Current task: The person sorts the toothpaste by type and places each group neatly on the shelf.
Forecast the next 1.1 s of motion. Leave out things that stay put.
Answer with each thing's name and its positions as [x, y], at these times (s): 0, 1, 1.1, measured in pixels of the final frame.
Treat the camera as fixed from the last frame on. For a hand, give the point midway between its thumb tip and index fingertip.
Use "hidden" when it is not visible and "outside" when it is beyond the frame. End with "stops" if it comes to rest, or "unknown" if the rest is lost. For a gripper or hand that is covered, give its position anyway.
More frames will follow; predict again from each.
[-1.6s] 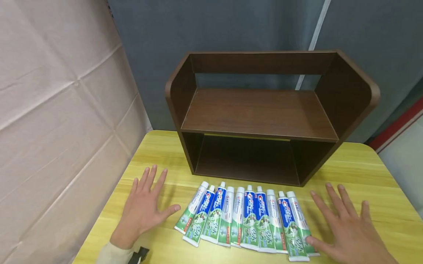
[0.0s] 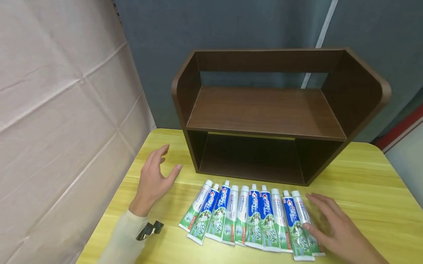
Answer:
left hand: [173, 156] [183, 138] [184, 136]
right hand: [305, 212] [309, 221] [309, 222]

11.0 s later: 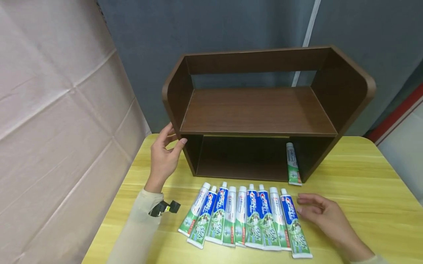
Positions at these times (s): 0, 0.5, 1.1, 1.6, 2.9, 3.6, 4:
blue and green Crest toothpaste tube: [293, 223] [293, 223] [293, 223] [294, 225] [297, 226] [292, 220] [290, 215]
right hand: [299, 204] [296, 214] [292, 215] [291, 215] [289, 214] [283, 206] [282, 200]

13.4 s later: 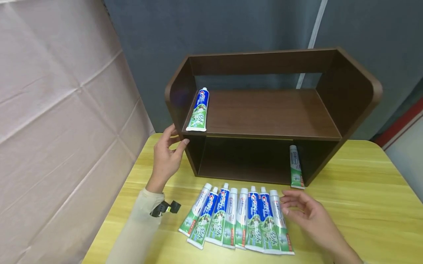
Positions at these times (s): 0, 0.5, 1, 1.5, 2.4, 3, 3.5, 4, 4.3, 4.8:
white and green toothpaste tube: [280, 222] [280, 222] [280, 222] [280, 222] [280, 222] [281, 221] [282, 220] [281, 211] [280, 204] [280, 194]
right hand: [284, 203] [284, 216] [286, 224] [282, 230] [282, 232] [283, 229] [286, 224] [287, 218] [286, 214] [284, 206]

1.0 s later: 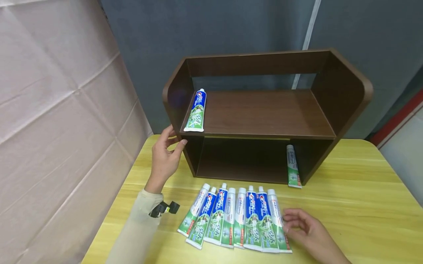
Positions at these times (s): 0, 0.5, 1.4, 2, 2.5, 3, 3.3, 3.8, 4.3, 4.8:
white and green toothpaste tube: [278, 221] [277, 220] [277, 220] [278, 220] [279, 219] [279, 210] [277, 203] [277, 193] [276, 185] [276, 182]
right hand: [283, 222] [280, 228] [280, 231] [281, 227] [283, 222] [284, 216] [283, 212] [282, 205] [281, 196] [281, 193]

